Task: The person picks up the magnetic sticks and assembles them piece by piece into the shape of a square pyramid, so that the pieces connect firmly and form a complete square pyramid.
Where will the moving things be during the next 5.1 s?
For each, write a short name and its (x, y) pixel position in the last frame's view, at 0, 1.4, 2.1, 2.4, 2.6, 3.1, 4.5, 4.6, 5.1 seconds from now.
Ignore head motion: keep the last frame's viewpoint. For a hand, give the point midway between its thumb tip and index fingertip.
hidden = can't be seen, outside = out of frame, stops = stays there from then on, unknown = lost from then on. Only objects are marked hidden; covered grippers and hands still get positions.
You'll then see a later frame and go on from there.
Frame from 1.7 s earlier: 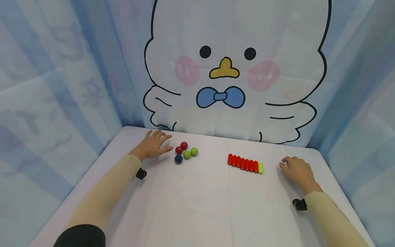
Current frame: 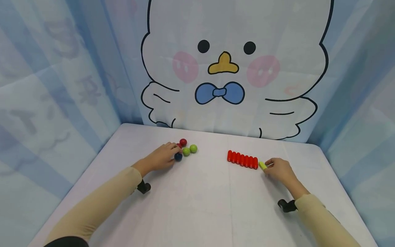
dark blue magnetic ball: (178, 157) (184, 166) (189, 171) (192, 173) (193, 174) (198, 175) (208, 177) (208, 177) (213, 178)
yellow-green magnetic stick: (263, 166) (260, 178) (253, 180) (252, 181) (251, 181) (247, 181) (234, 181) (233, 181) (229, 182)
left hand: (180, 156) (186, 167) (191, 171) (194, 173) (195, 174) (200, 175) (209, 178) (210, 178) (213, 179)
right hand: (266, 168) (264, 178) (257, 181) (255, 182) (254, 182) (251, 181) (238, 182) (237, 182) (232, 181)

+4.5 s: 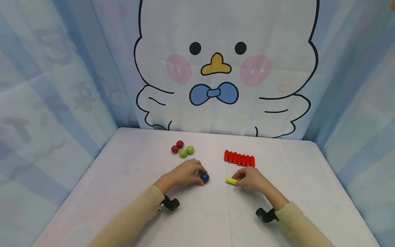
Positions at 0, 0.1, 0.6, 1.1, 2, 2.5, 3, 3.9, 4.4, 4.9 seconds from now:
dark blue magnetic ball: (205, 178) (205, 177) (210, 178) (213, 178) (214, 181) (215, 179) (220, 177) (229, 177) (233, 180) (237, 181)
yellow-green magnetic stick: (231, 181) (230, 181) (226, 182) (223, 182) (220, 183) (221, 183) (211, 184) (217, 175) (221, 179) (225, 181)
green magnetic ball: (183, 153) (183, 153) (183, 153) (183, 153) (183, 153) hidden hidden (181, 155) (181, 160) (186, 164)
left hand: (206, 178) (207, 178) (210, 179) (213, 179) (203, 169) (193, 159) (189, 158) (183, 156) (184, 160) (189, 164)
right hand: (235, 181) (233, 181) (229, 181) (227, 181) (216, 180) (216, 178) (223, 177) (226, 178) (230, 181) (234, 182)

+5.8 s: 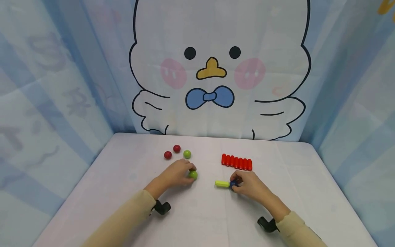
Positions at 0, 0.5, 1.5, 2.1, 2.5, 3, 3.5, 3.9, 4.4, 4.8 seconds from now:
dark blue magnetic ball: (234, 185) (234, 185) (233, 184) (233, 183) (234, 189) (236, 196) (231, 199) stops
green magnetic ball: (193, 176) (200, 178) (208, 181) (210, 183) (212, 182) (217, 179) (224, 177) (226, 177) stops
red magnetic stick: (224, 160) (224, 160) (224, 160) (224, 160) (224, 160) (224, 160) (224, 160) (224, 159) (221, 163) (218, 166)
left hand: (195, 175) (202, 178) (210, 181) (213, 182) (213, 180) (217, 169) (224, 163) (223, 164) (223, 164) (217, 163)
right hand: (232, 185) (232, 185) (232, 184) (226, 184) (221, 184) (226, 185) (229, 184) (229, 184) (229, 180) (230, 180)

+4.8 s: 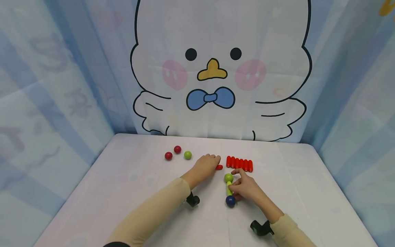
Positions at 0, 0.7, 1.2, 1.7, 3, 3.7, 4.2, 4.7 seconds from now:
red magnetic stick: (219, 167) (216, 174) (220, 177) stops
left hand: (218, 164) (215, 175) (219, 177) (219, 177) (211, 175) (200, 162) (193, 158) (193, 159)

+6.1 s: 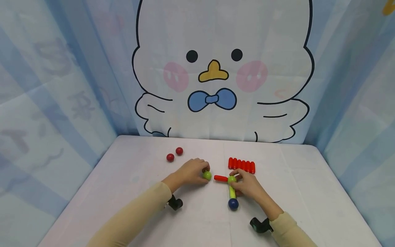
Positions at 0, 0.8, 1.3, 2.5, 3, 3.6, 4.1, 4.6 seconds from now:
dark blue magnetic ball: (233, 204) (233, 203) (232, 204) (210, 203) (208, 201) stops
yellow-green magnetic stick: (233, 192) (232, 192) (233, 192) (223, 201) (220, 202) stops
green magnetic ball: (232, 180) (232, 178) (232, 178) (234, 200) (232, 201) stops
green magnetic ball: (207, 176) (210, 177) (211, 177) (228, 177) stops
red magnetic stick: (221, 178) (220, 179) (220, 178) (231, 186) stops
red magnetic stick: (231, 163) (231, 163) (231, 163) (231, 163) (231, 164) (228, 167) (219, 173) (219, 175)
left hand: (209, 177) (211, 177) (204, 174) (214, 165) (227, 165) (224, 170) (216, 173) (215, 175)
right hand: (231, 179) (226, 176) (225, 177) (233, 188) (232, 188) (232, 188) (233, 187) (231, 183)

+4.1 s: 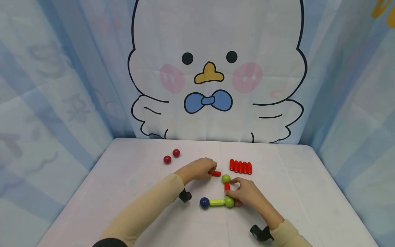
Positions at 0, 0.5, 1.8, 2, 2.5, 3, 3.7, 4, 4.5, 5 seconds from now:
dark blue magnetic ball: (205, 203) (203, 200) (201, 199) (201, 199) (201, 197) (200, 198) (200, 198) (200, 198) (198, 197) (197, 197)
yellow-green magnetic stick: (217, 202) (215, 201) (213, 199) (213, 199) (213, 199) (213, 199) (213, 199) (213, 199) (211, 198) (209, 199)
green magnetic ball: (229, 202) (228, 201) (225, 200) (226, 200) (225, 200) (225, 199) (224, 200) (224, 200) (223, 199) (221, 201)
dark red magnetic ball: (167, 159) (167, 159) (167, 159) (168, 159) (169, 159) (170, 163) (191, 171) (197, 174) (201, 175) (201, 174)
left hand: (213, 174) (212, 176) (196, 171) (187, 166) (171, 163) (174, 164) (195, 173) (200, 174) (206, 176) (204, 176)
right hand: (230, 188) (228, 184) (226, 183) stops

